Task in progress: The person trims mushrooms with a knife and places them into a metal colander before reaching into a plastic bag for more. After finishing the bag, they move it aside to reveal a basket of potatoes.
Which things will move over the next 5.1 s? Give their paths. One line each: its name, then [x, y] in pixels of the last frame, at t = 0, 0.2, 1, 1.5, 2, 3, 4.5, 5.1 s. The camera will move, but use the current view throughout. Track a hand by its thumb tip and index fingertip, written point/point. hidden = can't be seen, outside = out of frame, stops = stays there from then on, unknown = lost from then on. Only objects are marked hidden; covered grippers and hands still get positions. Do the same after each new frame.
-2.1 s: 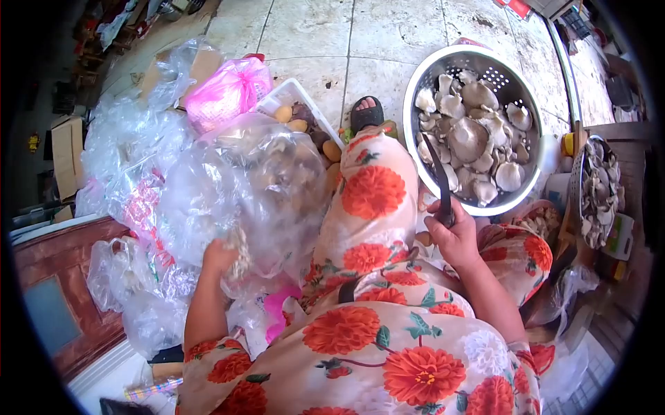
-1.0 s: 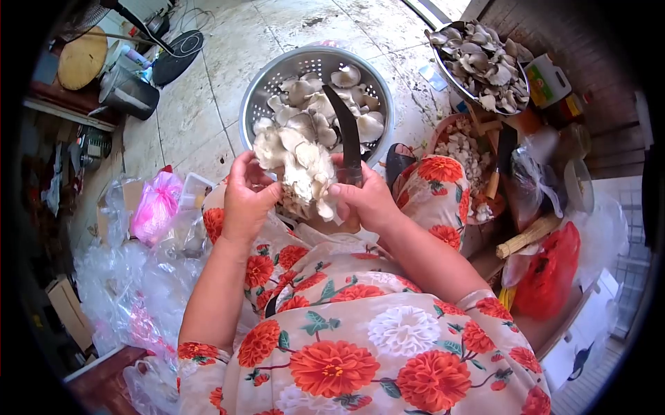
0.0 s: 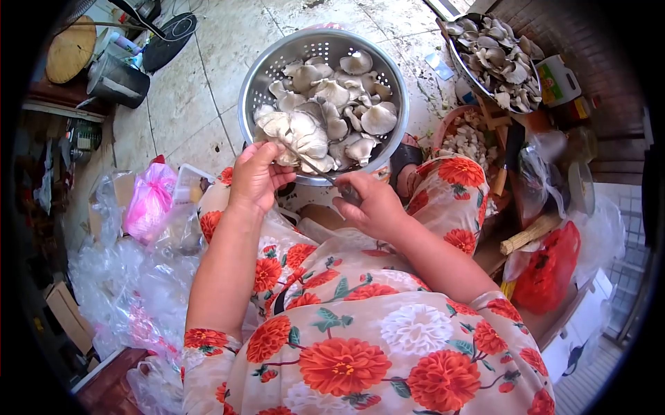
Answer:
curved dark knife: [320, 172] [318, 172] [318, 162] [322, 160] [323, 159] [328, 142] [314, 140] [314, 141]
large oyster mushroom cluster: [297, 140] [299, 142] [310, 151] [291, 135] [280, 119] [276, 115] [279, 111] [301, 132]
left hand: [278, 145]/[279, 143] [282, 146]/[283, 143] [303, 155]/[299, 152] [281, 140]/[278, 137] [275, 127]/[270, 122] [273, 125]/[270, 124] [269, 124]/[275, 122] [289, 139]/[299, 134]
right hand: [339, 201]/[340, 181] [335, 201]/[336, 181] [344, 185]/[349, 172] [345, 183]/[347, 174] [340, 189]/[343, 182] [324, 179]/[327, 179] [320, 176]/[321, 168] [328, 174]/[328, 165]

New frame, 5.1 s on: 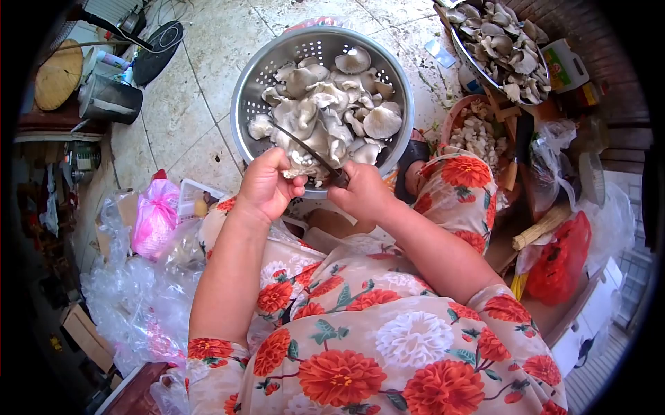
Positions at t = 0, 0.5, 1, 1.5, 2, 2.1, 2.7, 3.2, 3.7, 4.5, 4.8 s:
curved dark knife: [314, 155] [301, 133] [307, 133] [323, 134] [317, 143] [318, 142] [317, 140] [323, 146] [311, 152] [312, 150] [313, 144]
large oyster mushroom cluster: [298, 148] [272, 127] [285, 125] [267, 111] [291, 115] [294, 118] [294, 126] [279, 134] [270, 130] [270, 134] [276, 135]
left hand: [286, 158]/[297, 151] [263, 134]/[266, 128] [277, 133]/[283, 127] [258, 125]/[264, 116] [280, 131]/[281, 123] [283, 134]/[285, 124] [291, 142]/[285, 130] [279, 138]/[270, 130] [281, 140]/[257, 128] [272, 129]/[266, 122] [264, 127]/[275, 125]
right hand: [332, 190]/[331, 179] [321, 167]/[324, 157] [324, 163]/[328, 156] [332, 173]/[331, 167] [336, 176]/[338, 168] [338, 176]/[338, 167] [332, 174]/[332, 171] [343, 184]/[342, 181] [331, 186]/[330, 181] [330, 185]/[329, 180] [326, 182]/[327, 177]

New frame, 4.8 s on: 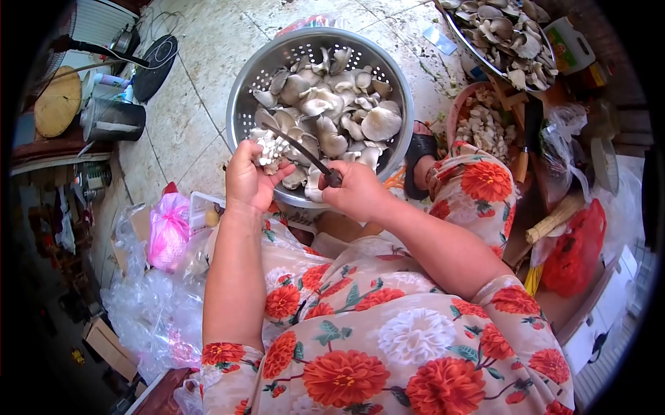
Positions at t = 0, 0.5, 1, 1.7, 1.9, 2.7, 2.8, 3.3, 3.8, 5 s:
curved dark knife: [309, 156] [306, 159] [303, 147] [299, 265] [314, 311] [279, 273] [277, 269] [233, 265] [173, 250] [158, 235]
large oyster mushroom cluster: [270, 150] [284, 163] [295, 168] [459, 133] [516, 175] hidden hidden hidden hidden hidden
clear plastic bag of mushrooms: [195, 259] [195, 259] [195, 259] hidden hidden [247, 274] [245, 273] [234, 292] [209, 308] [222, 282]
left hand: [258, 144]/[268, 140] [270, 148]/[285, 137] [282, 155]/[295, 143] [423, 138]/[421, 100] [394, 137]/[390, 101] [253, 312]/[254, 313] [241, 312]/[241, 316] [208, 290]/[197, 282] [187, 285]/[182, 261] [189, 271]/[188, 262]
right hand: [325, 193]/[326, 188] [320, 192]/[322, 182] [316, 175]/[315, 155] [346, 274]/[336, 249] [363, 310]/[354, 293] [302, 307]/[288, 299] [298, 302]/[285, 295] [264, 303]/[251, 293] [196, 278]/[197, 262] [168, 256]/[174, 251]

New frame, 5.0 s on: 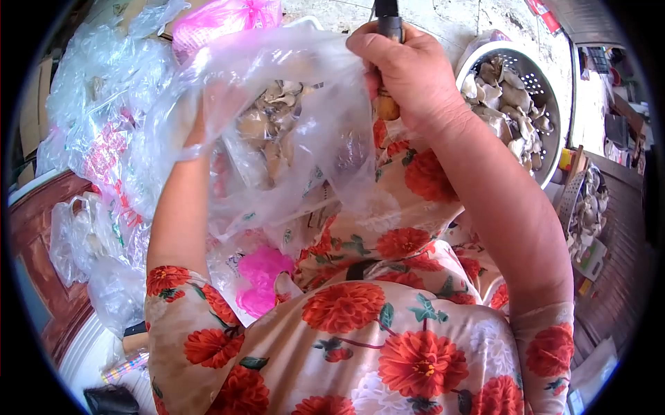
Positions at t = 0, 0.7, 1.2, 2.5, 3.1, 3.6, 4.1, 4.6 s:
curved dark knife: [388, 16] [391, 23] [377, 32] [521, 183] [518, 169] [523, 162] stops
smaller grey oyster mushroom cluster: hidden hidden [240, 151] [542, 146] [534, 152] [535, 134] [531, 127] [528, 127]
clear plastic bag of mushrooms: [275, 130] [272, 131] [270, 139] [304, 76] stops
left hand: [240, 77]/[243, 68] [306, 75]/[304, 62] [227, 162]/[219, 153] [535, 148]/[536, 128] [527, 153]/[529, 137] [528, 142]/[528, 124] [526, 134]/[526, 117] [527, 125]/[525, 108]
right hand: [354, 44]/[357, 50] [364, 62]/[368, 68] [358, 81]/[363, 87] [509, 219]/[510, 211] [509, 201]/[511, 196] [513, 195]/[510, 187] stops

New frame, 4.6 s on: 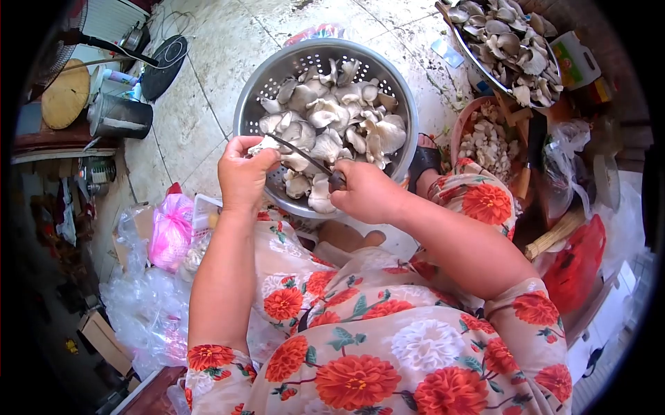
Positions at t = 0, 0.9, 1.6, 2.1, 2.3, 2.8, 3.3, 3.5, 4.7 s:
curved dark knife: [315, 163] [332, 166] [339, 109] [340, 86] [339, 140] [319, 163] [314, 155] [310, 149] [312, 149]
smaller grey oyster mushroom cluster: [284, 141] [300, 142] [307, 152] [296, 141] [292, 137] [290, 136] [313, 145] [306, 142] [317, 145]
left hand: [273, 148]/[262, 139] [284, 149]/[278, 138] [298, 166]/[300, 136] [284, 154]/[279, 133] [276, 142]/[273, 137] [272, 139]/[278, 136] [300, 151]/[299, 144] [289, 149]/[287, 140] [298, 157]/[294, 146]
right hand: [337, 194]/[339, 184] [357, 204]/[356, 192] [334, 152]/[340, 146] [334, 134]/[340, 126] [336, 159]/[340, 145] [341, 194]/[342, 181] [335, 186]/[340, 175] [328, 188]/[331, 180] [329, 185]/[332, 174]

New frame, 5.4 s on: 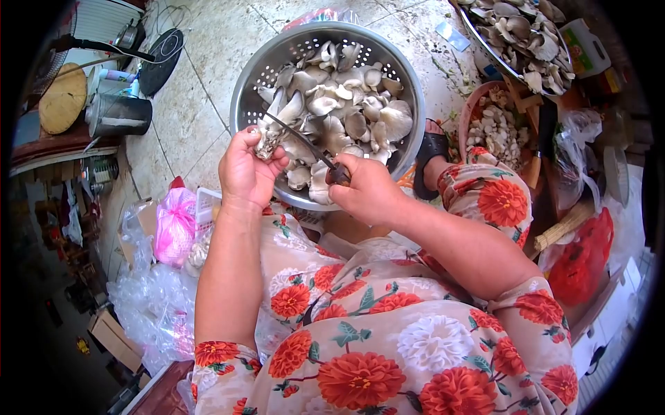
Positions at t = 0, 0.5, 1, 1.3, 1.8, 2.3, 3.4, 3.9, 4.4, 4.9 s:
curved dark knife: [315, 150] [315, 145] [320, 151] [323, 150] [325, 142] [317, 154] [326, 160] [324, 288] [307, 251] [244, 281]
smaller grey oyster mushroom cluster: [274, 127] [315, 140] [291, 126] [318, 143] [275, 138] [275, 139] [264, 146] [546, 170] hidden hidden
left hand: [255, 132]/[264, 128] [292, 152]/[296, 142] [273, 142]/[272, 131] [296, 151]/[295, 141] [258, 139]/[265, 129] [258, 138]/[276, 126] [251, 142]/[264, 131] [459, 149]/[454, 108] [227, 319]/[233, 311] [248, 295]/[258, 293]
right hand: [332, 190]/[333, 179] [334, 187]/[336, 177] [341, 189]/[345, 181] [342, 186]/[345, 179] [340, 189]/[339, 185] [333, 193]/[336, 183] [328, 185]/[322, 142] [361, 309]/[357, 277] [325, 297]/[316, 281] [275, 315]/[263, 305]

